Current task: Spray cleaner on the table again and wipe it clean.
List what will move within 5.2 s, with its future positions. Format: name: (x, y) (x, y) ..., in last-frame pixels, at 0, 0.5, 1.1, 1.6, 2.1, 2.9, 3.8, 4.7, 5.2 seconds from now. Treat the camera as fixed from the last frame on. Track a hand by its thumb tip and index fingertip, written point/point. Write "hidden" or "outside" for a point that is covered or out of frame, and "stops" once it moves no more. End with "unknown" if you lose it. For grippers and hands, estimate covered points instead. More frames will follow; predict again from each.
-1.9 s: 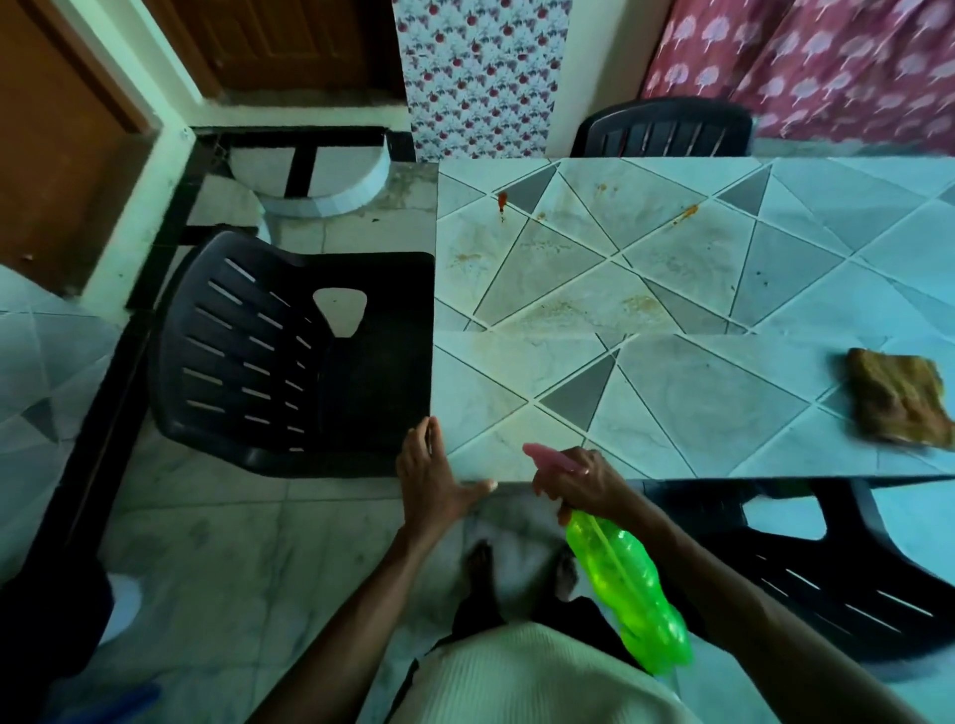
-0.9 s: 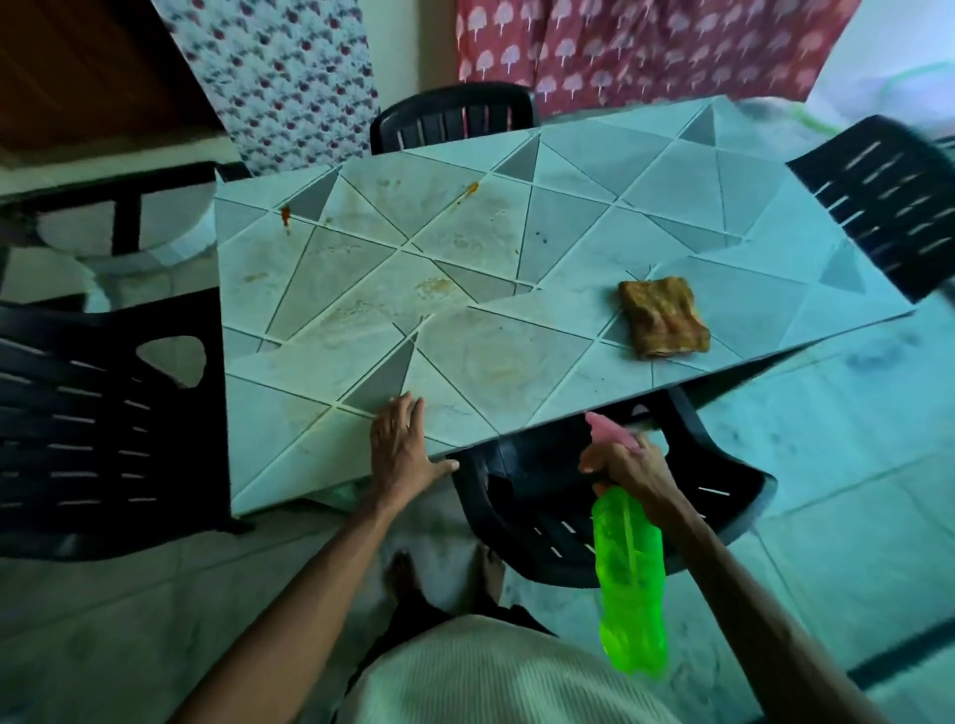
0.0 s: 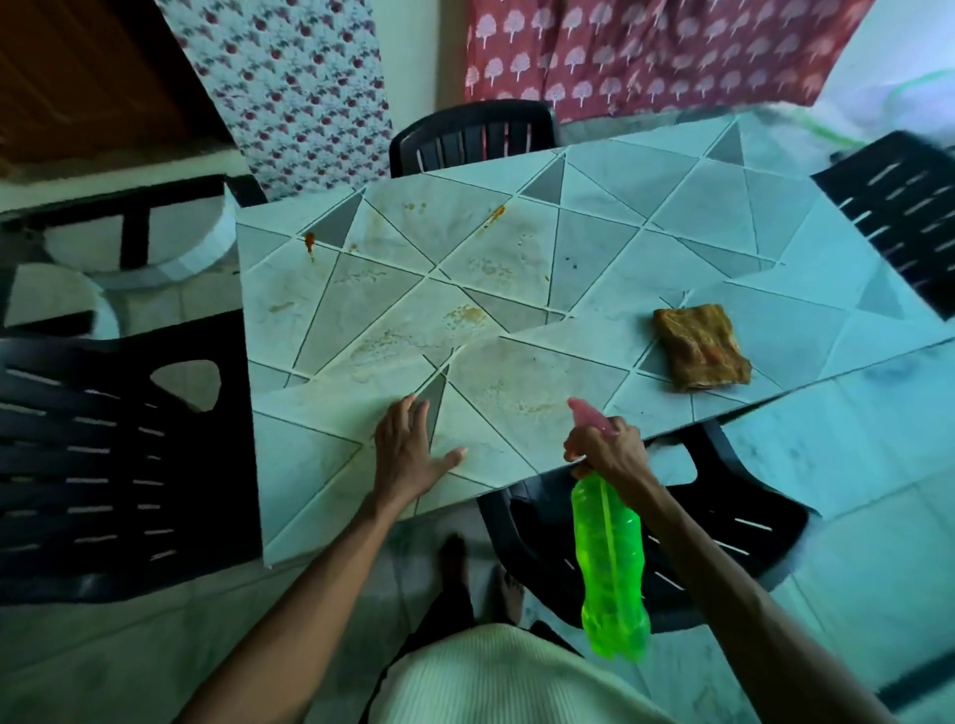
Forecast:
green spray bottle with pink nozzle: (607, 534) (624, 495) (821, 294) (835, 267) (817, 277) stops
folded orange cloth: (701, 346) (701, 346) (701, 346) (701, 346) (701, 346) (699, 342) (491, 323) (529, 184) (530, 168)
left hand: (466, 448)/(423, 403) (519, 406)/(489, 355) (652, 385)/(634, 332) (661, 395)/(638, 343) (667, 390)/(642, 336) (662, 360)/(653, 347) (458, 293)/(463, 301) (447, 231)/(426, 207) (445, 235)/(425, 202)
right hand: (577, 436)/(569, 434) (615, 393)/(609, 406) (883, 219)/(883, 203) (901, 183)/(894, 189) (843, 267)/(894, 252) (709, 336)/(723, 335) (501, 312)/(503, 300) (509, 184)/(523, 177) (507, 162)/(523, 142)

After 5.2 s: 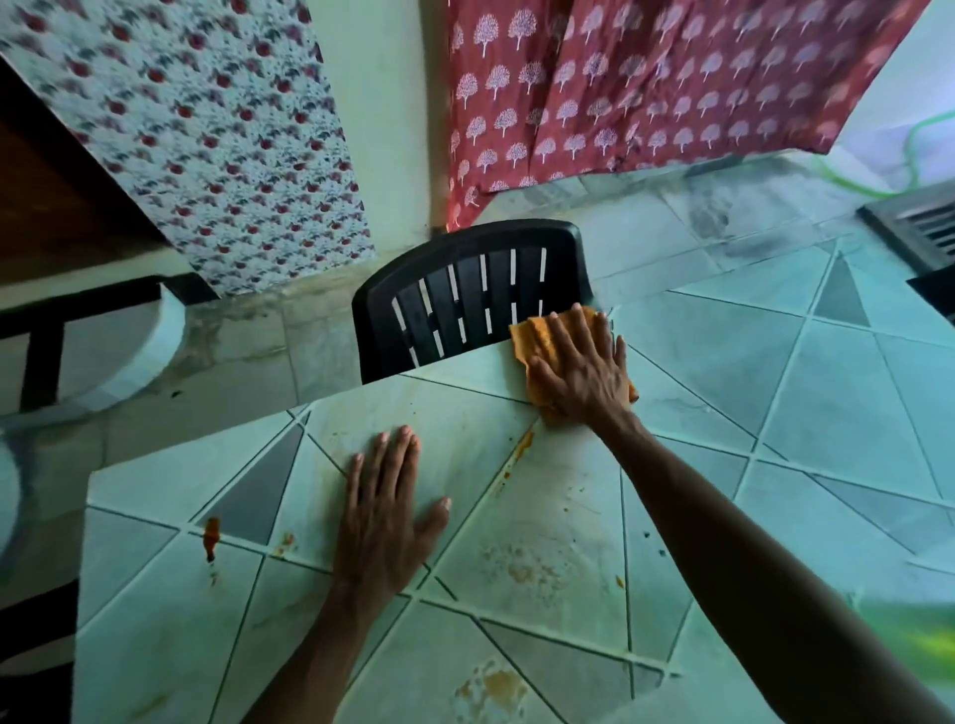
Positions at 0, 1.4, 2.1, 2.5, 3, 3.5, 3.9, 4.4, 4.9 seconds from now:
folded orange cloth: (570, 363) (535, 428) (528, 495) (508, 371) (557, 504) (521, 504) (478, 383) (530, 487) (480, 562)
left hand: (443, 499)/(409, 440) (442, 500)/(409, 438) (442, 500)/(406, 438) (443, 496)/(406, 439) (443, 498)/(405, 438) (442, 500)/(406, 438) (441, 495)/(396, 437) (433, 499)/(393, 437) (363, 482)/(334, 441)
right hand: (534, 359)/(555, 317) (501, 439)/(521, 380) (495, 511)/(507, 446) (469, 371)/(503, 326) (520, 515)/(541, 451) (485, 521)/(500, 455) (440, 387)/(472, 337) (490, 492)/(511, 428) (450, 595)/(452, 521)

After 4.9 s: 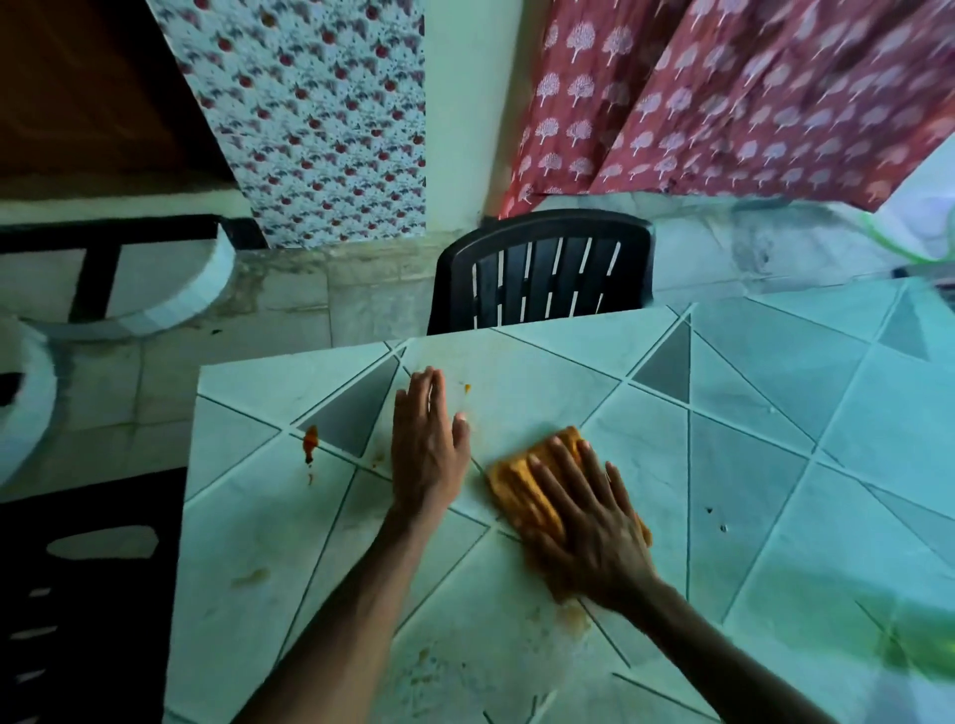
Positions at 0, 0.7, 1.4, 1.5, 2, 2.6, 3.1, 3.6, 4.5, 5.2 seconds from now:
folded orange cloth: (561, 503) (503, 454) (518, 471) (547, 482) (479, 450) (401, 415) (460, 374) (477, 449) (326, 405) (254, 389)
left hand: (457, 415)/(434, 374) (436, 442)/(414, 387) (437, 443)/(412, 388) (437, 442)/(411, 387) (392, 426)/(387, 388) (304, 487)/(247, 436) (303, 489)/(249, 436) (294, 506)/(251, 454) (276, 528)/(224, 475) (271, 573)/(206, 521)
right hand: (533, 526)/(537, 463) (476, 476)/(482, 413) (490, 493)/(497, 430) (526, 501)/(529, 439) (449, 466)/(462, 407) (367, 435)/(383, 374) (419, 374)/(453, 329) (447, 460)/(463, 404) (282, 413)/(317, 356) (202, 401)/(225, 344)

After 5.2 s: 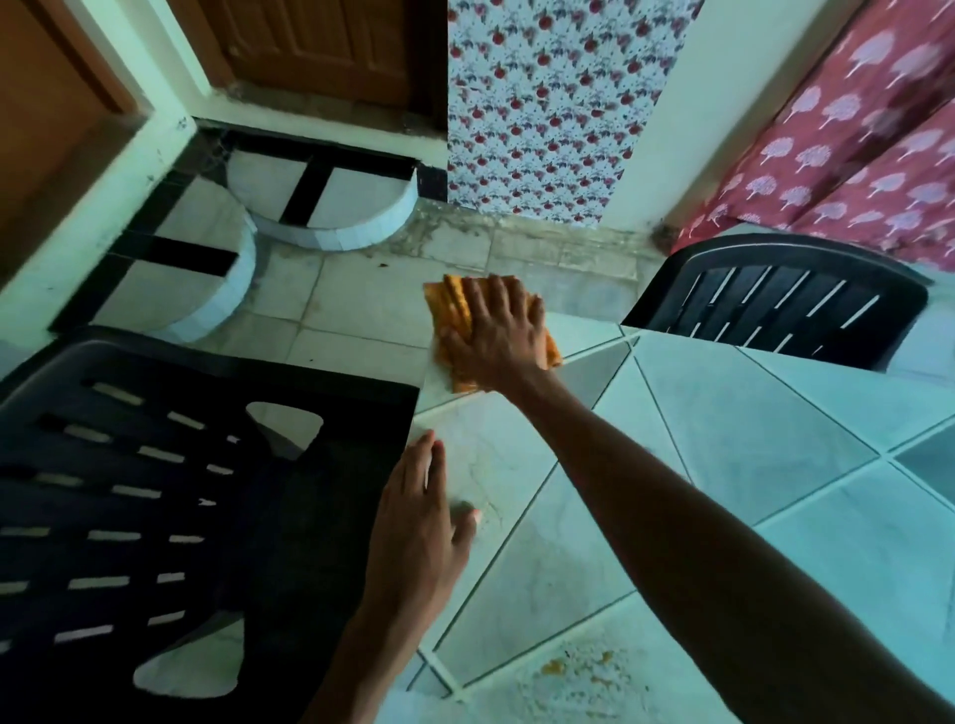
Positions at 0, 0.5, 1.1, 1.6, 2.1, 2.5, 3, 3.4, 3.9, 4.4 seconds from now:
folded orange cloth: (488, 331) (513, 565) (459, 568) (434, 514) (445, 575) (489, 428) (606, 478) (636, 659) (683, 513) (790, 691)
left hand: (476, 512)/(434, 440) (487, 626)/(417, 526) (462, 700)/(367, 604) (456, 703)/(360, 610) (459, 700)/(362, 605) (470, 690)/(388, 542) (460, 688)/(468, 520) (454, 677)/(472, 523) outside/(582, 590) outside/(651, 637)
right hand: (447, 327)/(474, 281) (476, 598)/(486, 517) (413, 612)/(424, 518) (389, 555)/(396, 476) (410, 622)/(385, 543) (456, 454)/(460, 393) (560, 479)/(586, 423) (596, 671)/(623, 593) (647, 510)/(680, 462) (739, 676)/(782, 618)

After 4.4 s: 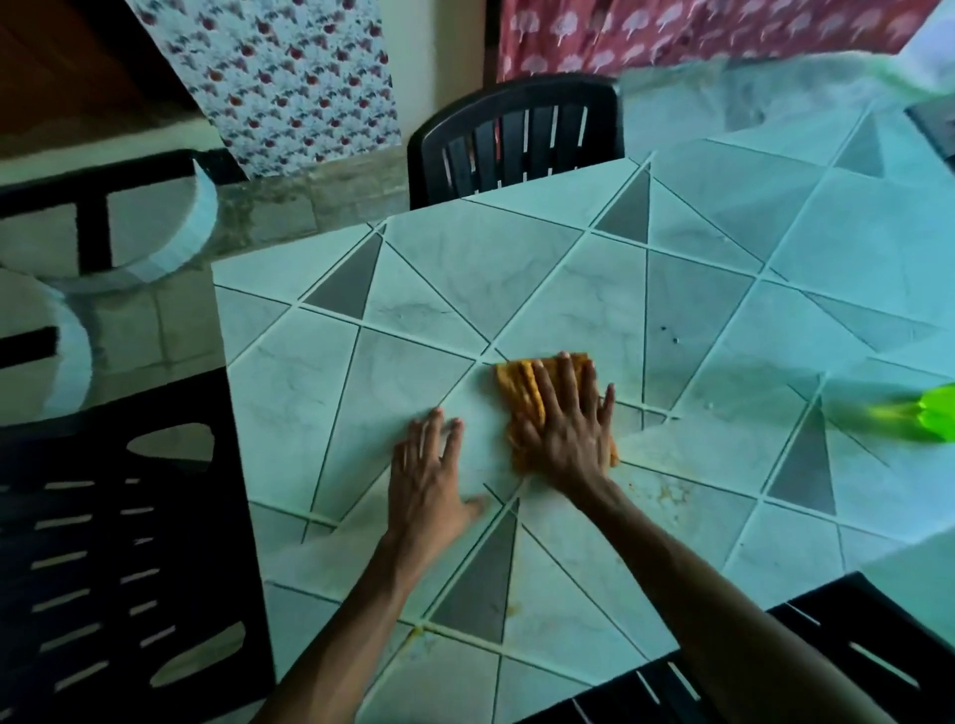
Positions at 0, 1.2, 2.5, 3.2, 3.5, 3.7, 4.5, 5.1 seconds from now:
folded orange cloth: (554, 411) (601, 447) (613, 513) (718, 593) (810, 535) (749, 482) (854, 477) (781, 464)
left hand: (488, 505)/(453, 425) (496, 496)/(478, 402) (506, 531)/(497, 462) (575, 531)/(578, 440) stops
right hand: (519, 419)/(541, 371) (568, 455)/(594, 405) (583, 527)/(600, 470) (689, 601)/(709, 544) (766, 514)/(820, 482) (707, 473)/(744, 429) (816, 469)/(849, 431) (746, 480)/(758, 424)

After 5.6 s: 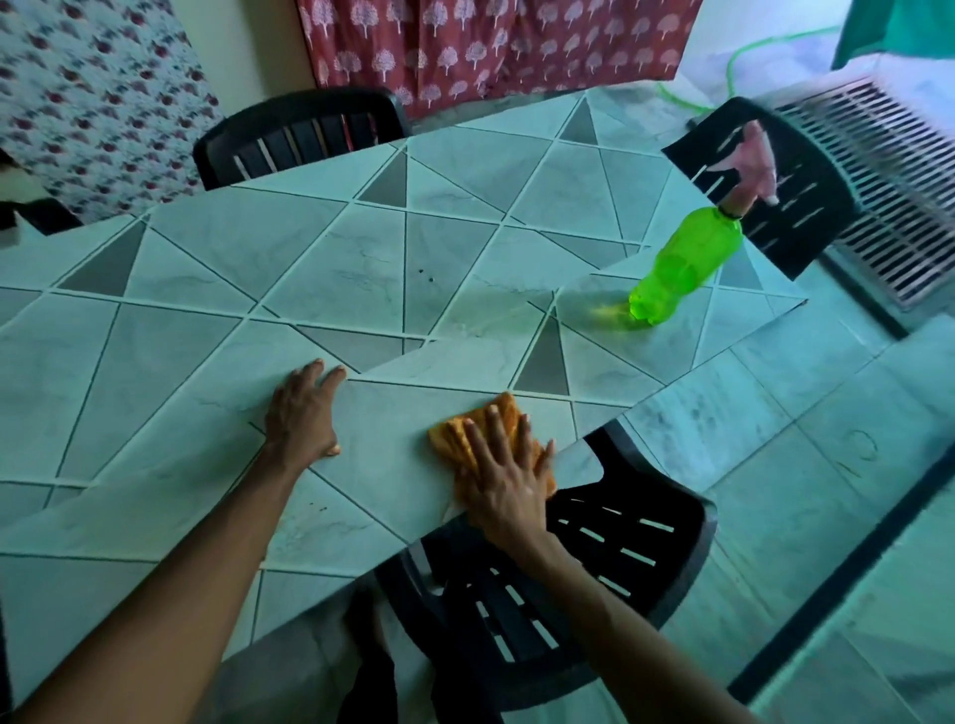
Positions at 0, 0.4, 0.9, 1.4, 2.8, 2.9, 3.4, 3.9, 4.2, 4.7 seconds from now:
folded orange cloth: (489, 449) (482, 392) (368, 516) (302, 504) (135, 427) (160, 462) (105, 393) (63, 365) (13, 551) (31, 545)
left hand: (338, 453)/(338, 372) (290, 471)/(271, 431) (205, 490)/(204, 453) (158, 473)/(148, 437) (65, 506)/(43, 472) (66, 514)/(43, 471) (58, 537)/(18, 486) (3, 571)/outside outside outside
right hand: (460, 474)/(471, 423) (451, 397)/(465, 356) (342, 558)/(343, 496) (276, 542)/(282, 481) (98, 460)/(109, 402) (139, 501)/(135, 443) (60, 421)/(86, 365) (12, 382)/(41, 328) outside outside/(17, 498)

